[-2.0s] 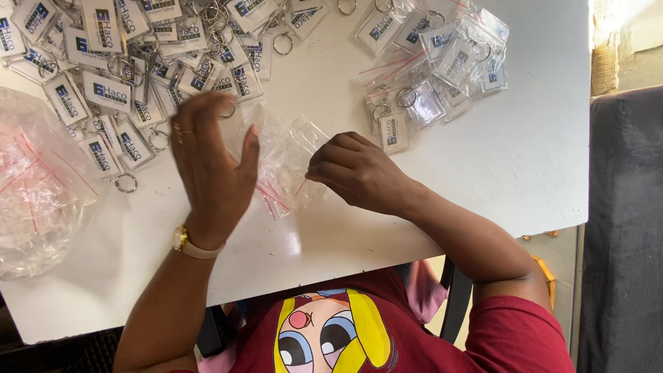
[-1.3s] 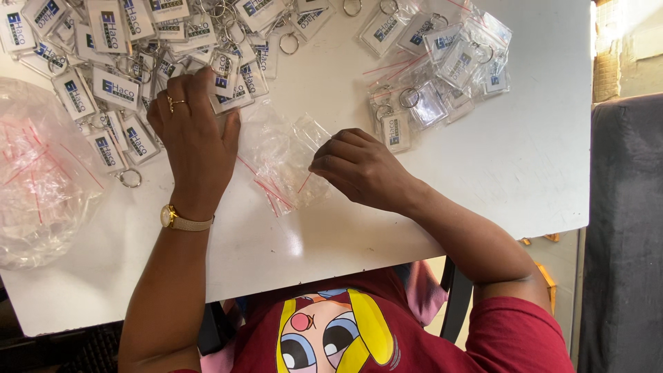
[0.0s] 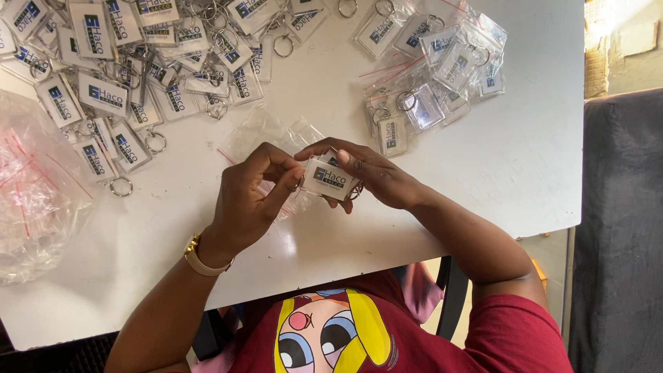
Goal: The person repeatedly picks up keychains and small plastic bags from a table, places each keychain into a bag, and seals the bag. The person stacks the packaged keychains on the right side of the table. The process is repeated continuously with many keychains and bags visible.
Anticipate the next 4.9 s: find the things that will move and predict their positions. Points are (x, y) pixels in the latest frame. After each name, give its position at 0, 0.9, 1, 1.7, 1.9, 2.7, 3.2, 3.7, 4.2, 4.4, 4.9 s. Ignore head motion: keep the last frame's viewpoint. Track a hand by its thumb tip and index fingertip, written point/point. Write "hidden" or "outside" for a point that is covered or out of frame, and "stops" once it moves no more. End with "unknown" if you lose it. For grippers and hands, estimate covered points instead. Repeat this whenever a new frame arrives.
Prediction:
clear Haco keychain: (329, 177) (334, 153) (340, 152) (350, 153) (338, 166) (357, 158) (351, 160) (333, 201) (316, 200) (318, 190) (322, 168)
clear Haco keychain: (334, 161) (356, 161) (359, 158) hidden hidden hidden hidden hidden (343, 188) (343, 176) (350, 166)
left hand: (298, 172)/(296, 170) (327, 199)/(324, 192) (329, 197)/(326, 188) (291, 161)/(299, 156) (311, 187)/(329, 175) (324, 185)/(324, 173) (305, 171)/(309, 172) (284, 156)/(286, 160) (289, 171)/(293, 168) (293, 174)/(301, 173) (297, 170)/(301, 173)
right hand: (339, 152)/(304, 161) (329, 170)/(321, 164) (335, 163)/(329, 160) (325, 169)/(323, 162) (311, 187)/(317, 184) (318, 182)/(331, 176) (314, 185)/(329, 178) (319, 233)/(324, 217) (314, 215)/(312, 209) (315, 201)/(312, 198) (314, 176)/(319, 171)

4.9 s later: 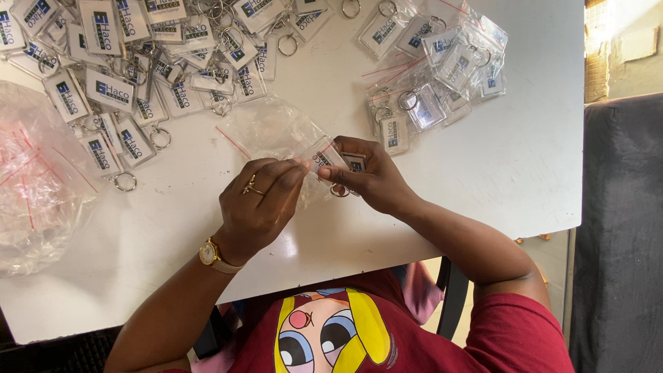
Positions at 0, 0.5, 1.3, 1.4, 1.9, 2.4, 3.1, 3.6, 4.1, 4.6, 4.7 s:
clear Haco keychain: (325, 165) (318, 162) (296, 165) (297, 167) (304, 170) (306, 173) (322, 177) (317, 181) (316, 182) (318, 173) (317, 175)
clear Haco keychain: (353, 164) (355, 163) (355, 157) (352, 161) (355, 163) (357, 164) (374, 163) (363, 174) (361, 174) (373, 164) (370, 165)
small clear zip bag: (312, 168) (300, 168) (298, 168) (300, 169) (306, 171) (309, 173) (326, 175) (318, 180) (319, 182) (320, 173) (319, 173)
left hand: (301, 166)/(305, 168) (300, 158)/(297, 162) (304, 164)/(298, 162) (307, 168)/(302, 166) (310, 173)/(304, 165) (313, 176)/(312, 173) (312, 179)/(311, 177) (308, 177)/(304, 178) (310, 179)/(308, 182) (296, 169)/(304, 167) (296, 172)/(303, 169)
right hand: (318, 172)/(322, 168) (330, 173)/(323, 138) (331, 160)/(325, 138) (324, 171)/(323, 142) (325, 172)/(328, 171) (324, 171)/(328, 155) (338, 165)/(337, 166) (324, 178)/(330, 177) (322, 180)/(326, 178) (334, 168)/(340, 167) (331, 172)/(338, 169)

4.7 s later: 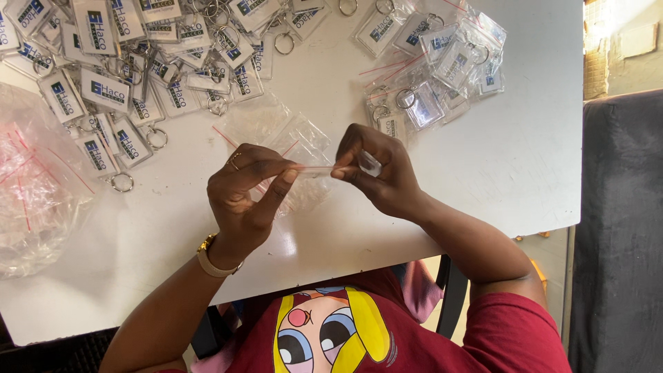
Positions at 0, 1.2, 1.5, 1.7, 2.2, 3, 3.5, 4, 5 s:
clear Haco keychain: (315, 173) (435, 26) stops
clear Haco keychain: (369, 163) (474, 95) (350, 172) (357, 171) (368, 152) (357, 161) (370, 153) (362, 156) (352, 163)
small clear zip bag: (315, 171) (439, 24) stops
small clear zip bag: hidden (305, 171) (291, 181) (302, 181) (314, 152) (309, 163) (317, 157) (316, 168) (318, 168)
left hand: (293, 170)/(301, 167) (305, 157)/(304, 155) (312, 172)/(310, 168) (324, 188)/(321, 169) (294, 162)/(291, 166) (303, 164)/(300, 159) (319, 173)/(309, 138) (325, 183)/(320, 162) (319, 174)/(321, 176)
right hand: (329, 170)/(337, 167) (445, 71)/(444, 81) (310, 180)/(315, 144) (317, 174)/(320, 172) (338, 143)/(335, 157) (322, 167)/(322, 166) (329, 160)/(334, 156) (320, 163)/(339, 164) (320, 172)/(334, 172)

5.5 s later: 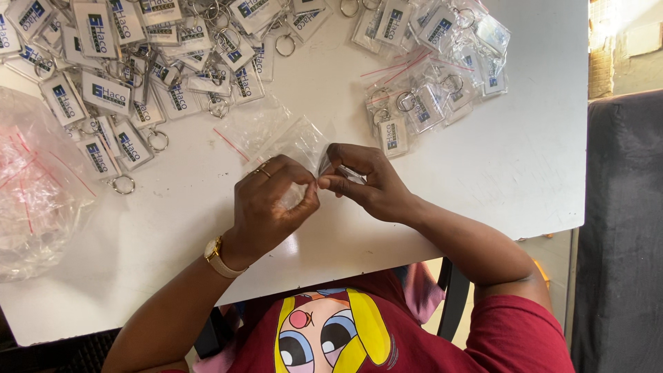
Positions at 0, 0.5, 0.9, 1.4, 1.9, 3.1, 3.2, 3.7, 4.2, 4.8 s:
clear Haco keychain: (351, 174) (348, 172) (331, 179) (327, 163) (317, 152) (307, 157) (306, 157) (300, 159) (294, 172) (299, 196)
small clear zip bag: (310, 178) (301, 173) (301, 170) (307, 169) (300, 167) (300, 170) (299, 170) (300, 170) (300, 175) (306, 193)
left hand: (315, 179)/(311, 188) (288, 164)/(287, 168) (285, 155)/(284, 162) (303, 164)/(300, 171) (295, 160)/(292, 165) (300, 171)/(296, 177) (300, 169)/(296, 177) (299, 168)/(297, 175) (303, 174)/(299, 181) (312, 191)/(311, 197)
right hand: (318, 180)/(329, 182) (348, 184)/(332, 156) (319, 190)/(328, 187) (330, 166)/(317, 162) (326, 170)/(313, 143) (322, 178)/(325, 146) (323, 177)/(326, 151) (324, 176)/(327, 163) (326, 176)/(329, 152) (324, 181)/(319, 177)

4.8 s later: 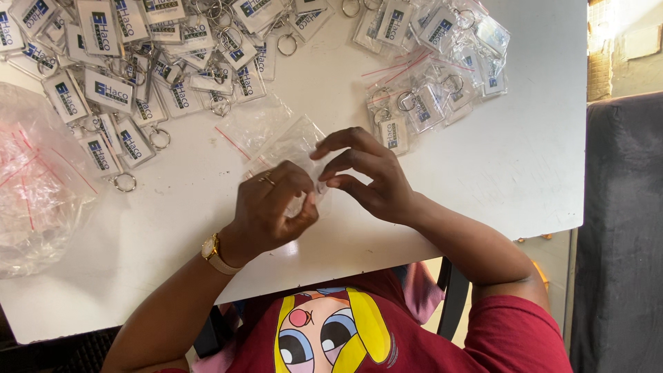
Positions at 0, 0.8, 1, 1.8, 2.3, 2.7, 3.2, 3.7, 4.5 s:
clear Haco keychain: (300, 195) (313, 175) (318, 175) (325, 174) (330, 179) (322, 176) (416, 53) (421, 46) (421, 46)
small clear zip bag: (307, 193) (315, 174) (320, 175) (323, 176) (328, 180) (322, 176) (419, 49) (426, 44) (426, 44)
left hand: (313, 190)/(312, 197) (306, 171)/(304, 174) (314, 175)/(312, 177) (311, 177)/(308, 181) (319, 179)/(317, 181) (307, 175)/(309, 176) (290, 155)/(298, 145) (278, 156)/(283, 142) (250, 121)/(225, 90)
right hand: (325, 181)/(320, 176) (328, 168)/(326, 162) (327, 171)/(329, 166) (322, 181)/(325, 174) (323, 181)/(326, 180) (332, 170)/(338, 170) (461, 65)/(462, 45) (496, 35)/(510, 35) (311, 182)/(303, 166)

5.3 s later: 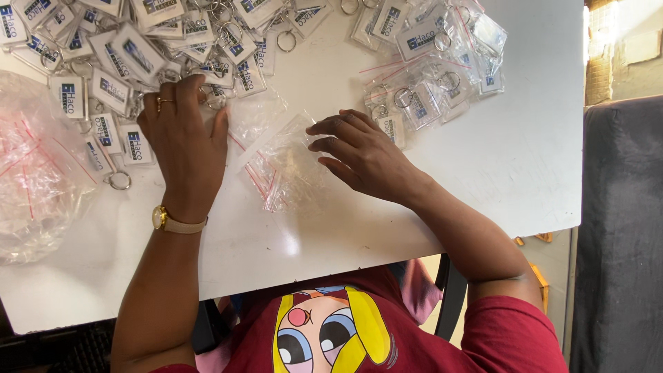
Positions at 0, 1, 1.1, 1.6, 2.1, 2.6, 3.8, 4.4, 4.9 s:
clear Haco keychain: (138, 54) (144, 79) (144, 79) (150, 73) (186, 86) (165, 99) (303, 186) (342, 151) (357, 138)
clear Haco keychain: hidden (172, 115) (172, 115) (175, 114) (183, 131) (190, 148) stops
left hand: (222, 110)/(203, 81) (297, 152)/(288, 124) (263, 131)/(261, 106) (208, 98)/(125, 58) (216, 96)/(160, 57) (161, 109)/(154, 79) (294, 186)/(308, 171) (231, 118)/(225, 103) (191, 164)/(198, 135)
right hand: (317, 159)/(313, 150) (313, 168)/(308, 157) (316, 161)/(309, 157) (315, 161)/(315, 158) (314, 164)/(313, 155) (314, 164)/(313, 155) (308, 203)/(295, 186) (331, 174)/(334, 160) (345, 135)/(326, 145)

